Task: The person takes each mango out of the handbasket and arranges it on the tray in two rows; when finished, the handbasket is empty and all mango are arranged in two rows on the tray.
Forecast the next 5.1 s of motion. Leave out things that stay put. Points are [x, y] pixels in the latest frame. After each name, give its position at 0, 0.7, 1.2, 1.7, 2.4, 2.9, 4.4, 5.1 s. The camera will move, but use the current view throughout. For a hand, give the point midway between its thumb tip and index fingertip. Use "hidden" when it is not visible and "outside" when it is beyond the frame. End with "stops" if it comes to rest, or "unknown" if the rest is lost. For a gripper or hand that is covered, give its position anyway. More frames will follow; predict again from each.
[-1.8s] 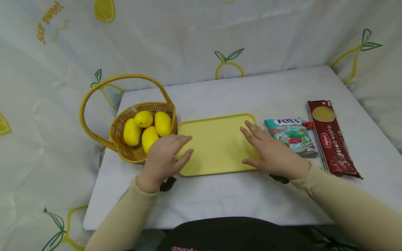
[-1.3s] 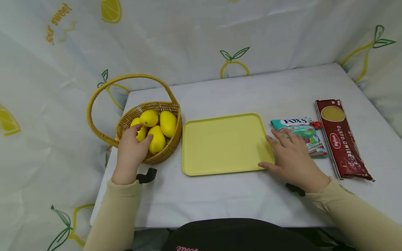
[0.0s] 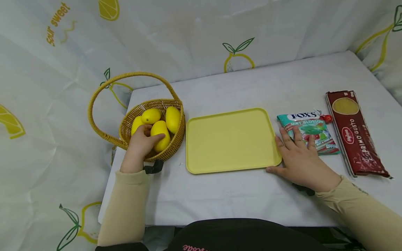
yellow mango: [161, 136] [209, 121] [253, 123] [258, 123] stops
yellow mango: [173, 119] [173, 119] [173, 119] [173, 119] [173, 119] [173, 119] [172, 118] [163, 107]
left hand: [161, 131] [211, 119] [257, 117] [260, 115] [183, 101] [152, 110] [171, 115] [160, 105]

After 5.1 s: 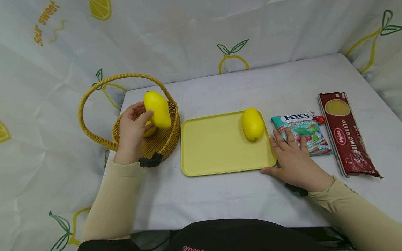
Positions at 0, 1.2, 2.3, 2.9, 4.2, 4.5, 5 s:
yellow mango: [157, 109] [206, 129] stops
yellow mango: [150, 129] [150, 129] [150, 129] [150, 129] [162, 123] [163, 123] [156, 109]
left hand: [155, 107] [205, 123] [177, 115] [135, 102] [160, 116] [162, 116] [153, 105]

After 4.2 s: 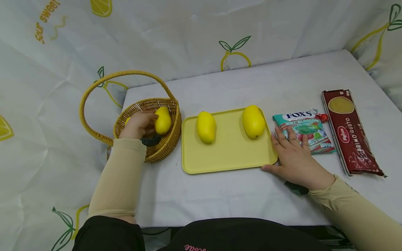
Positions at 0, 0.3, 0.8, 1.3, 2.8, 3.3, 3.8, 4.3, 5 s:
yellow mango: [163, 121] [164, 120] [157, 107] [210, 127] [238, 148] stops
yellow mango: [128, 122] [128, 122] [128, 122] [128, 122] [128, 122] [128, 122] [128, 122] [128, 122] [148, 127]
left hand: [161, 113] [163, 114] [154, 102] [206, 124] [234, 144] [222, 143] [153, 107] [127, 107] [142, 118]

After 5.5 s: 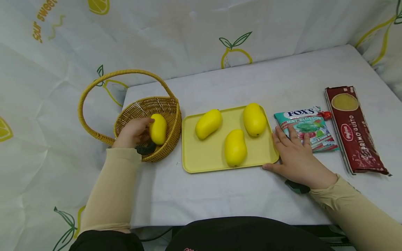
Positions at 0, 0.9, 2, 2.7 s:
yellow mango: [158, 129] [161, 114] [192, 148] [193, 152]
left hand: [158, 121] [156, 105] [186, 139] [188, 143]

